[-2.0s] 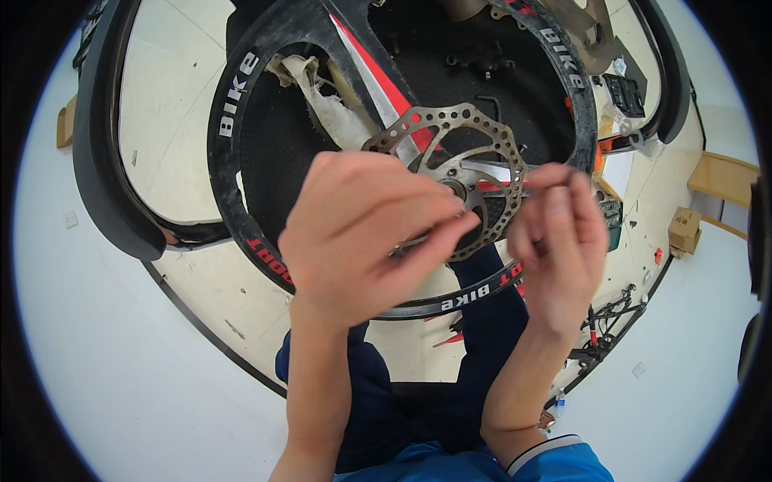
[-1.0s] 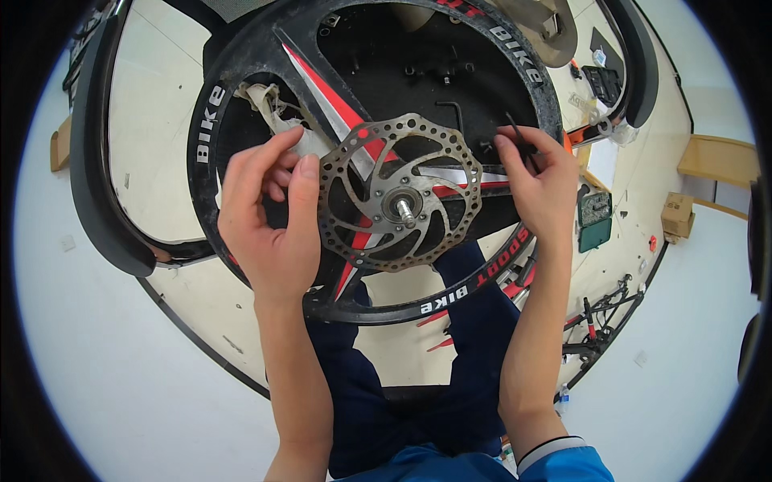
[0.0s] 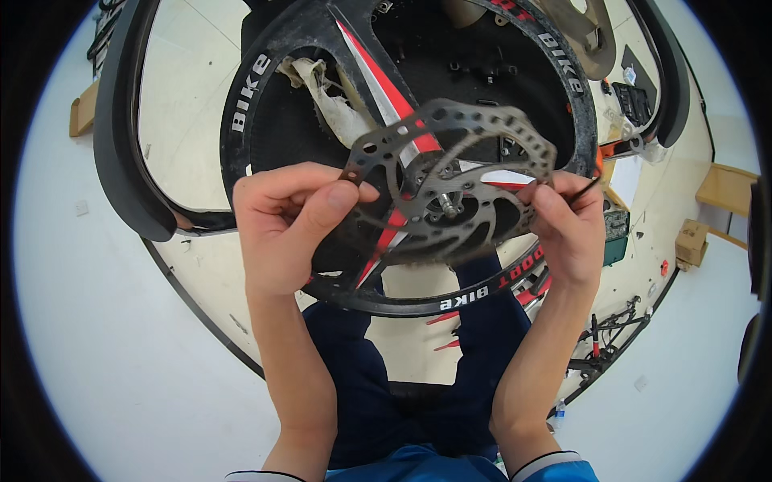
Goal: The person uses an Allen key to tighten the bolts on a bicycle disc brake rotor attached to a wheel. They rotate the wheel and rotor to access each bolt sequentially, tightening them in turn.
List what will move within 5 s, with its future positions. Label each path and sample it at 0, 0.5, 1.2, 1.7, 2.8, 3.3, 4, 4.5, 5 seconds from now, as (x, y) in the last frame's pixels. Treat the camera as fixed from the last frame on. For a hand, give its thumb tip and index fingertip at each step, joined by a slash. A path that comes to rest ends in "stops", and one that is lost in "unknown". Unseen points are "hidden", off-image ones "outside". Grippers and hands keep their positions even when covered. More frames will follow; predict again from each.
silver disc brake rotor: (448, 184) (497, 313) (446, 191) (442, 186) stops
black Allen key: (585, 189) (637, 231) (560, 176) (531, 179) stops
left hand: (354, 187)/(362, 188) (384, 387)/(379, 300) (381, 197)/(364, 158) (384, 181)/(375, 155) (383, 171)/(377, 144) (384, 169)/(377, 144) (384, 164)/(379, 139) stops
right hand: (530, 192)/(519, 187) (649, 273)/(572, 242) (510, 187)/(520, 162) (494, 195)/(509, 190) (497, 181)/(506, 183) stops

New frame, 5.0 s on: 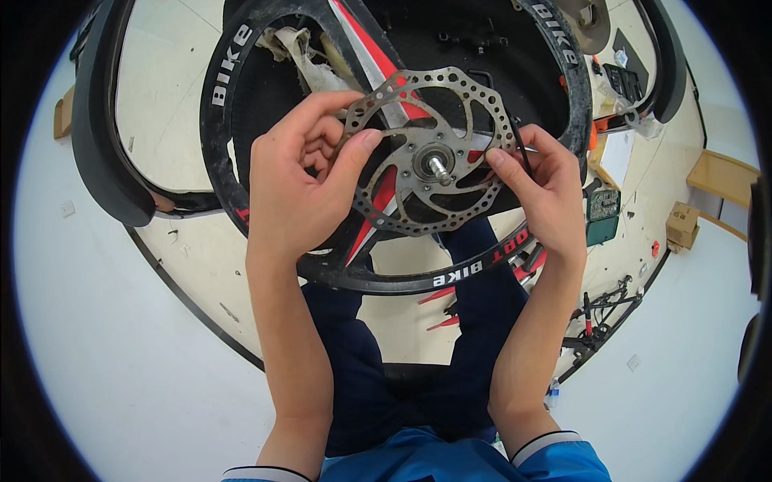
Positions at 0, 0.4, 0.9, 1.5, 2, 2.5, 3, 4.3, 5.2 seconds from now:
black Allen key: (522, 146) (523, 146) (522, 146) (524, 146) (524, 145) (523, 142) (523, 143) (523, 141) (539, 102)
right hand: (488, 151)/(497, 156) (488, 152)/(495, 154) (489, 152)/(496, 156) (493, 156)/(496, 153) (493, 157)/(495, 152) (495, 145)/(500, 154) (495, 146)/(498, 152) (495, 142)/(499, 152) (525, 113)/(532, 109)

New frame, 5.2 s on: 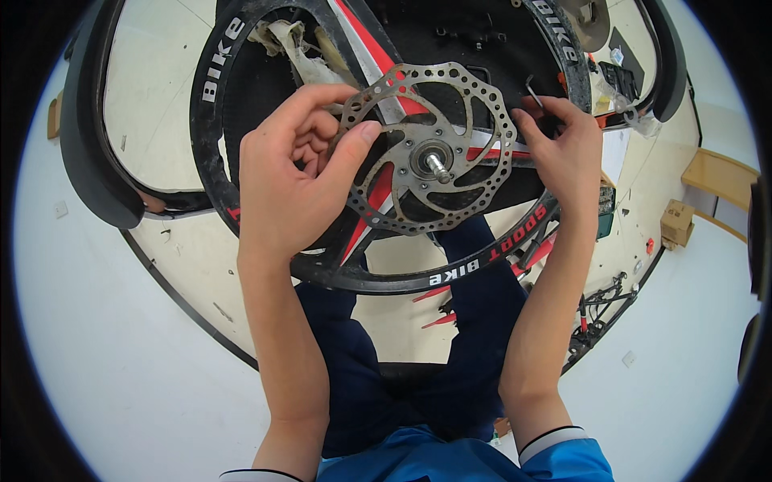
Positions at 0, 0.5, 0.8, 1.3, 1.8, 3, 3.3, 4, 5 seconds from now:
black Allen key: (537, 99) (529, 100) (526, 100) (526, 100) (550, 101) (528, 147) (518, 135) (495, 127) (488, 132)
small rotor bolt: hidden hidden hidden hidden hidden (483, 141) (469, 134) (453, 133) (444, 135)
left hand: (369, 128)/(358, 102) (363, 126)/(355, 103) (359, 125)/(351, 102) (353, 126)/(345, 103) (355, 128)/(347, 102) (407, 123)/(379, 104) (408, 122)/(383, 109) (415, 120)/(380, 113) (413, 120)/(376, 110)
right hand: (523, 110)/(530, 106) (518, 111)/(523, 110) (516, 112)/(523, 104) (517, 113)/(523, 105) (528, 108)/(529, 106) (485, 152)/(492, 130) (475, 150)/(487, 126) (464, 147)/(470, 122) (454, 144)/(461, 123)

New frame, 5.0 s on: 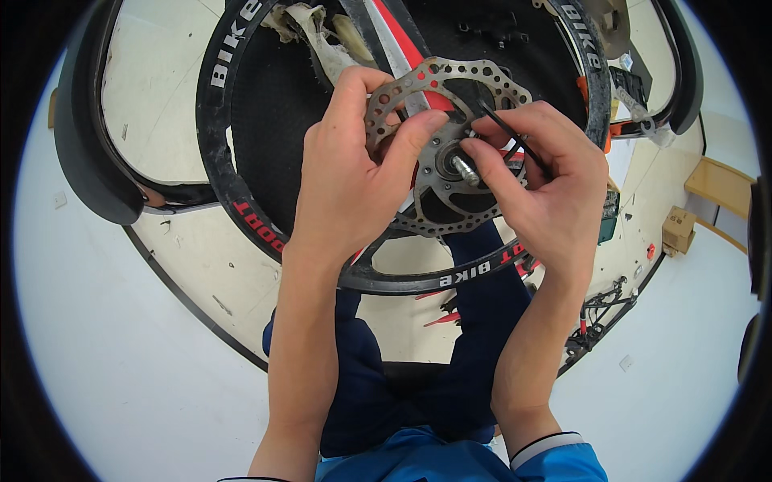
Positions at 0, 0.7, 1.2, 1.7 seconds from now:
black Allen key: (513, 134) (491, 149) (495, 145) (486, 152)
left hand: (438, 117)/(399, 104) (432, 120)/(398, 110) (439, 120)/(400, 94) (438, 128)/(405, 89)
right hand: (477, 144)/(487, 123) (461, 150)/(487, 150) (457, 148)/(484, 146) (460, 157)/(475, 135)

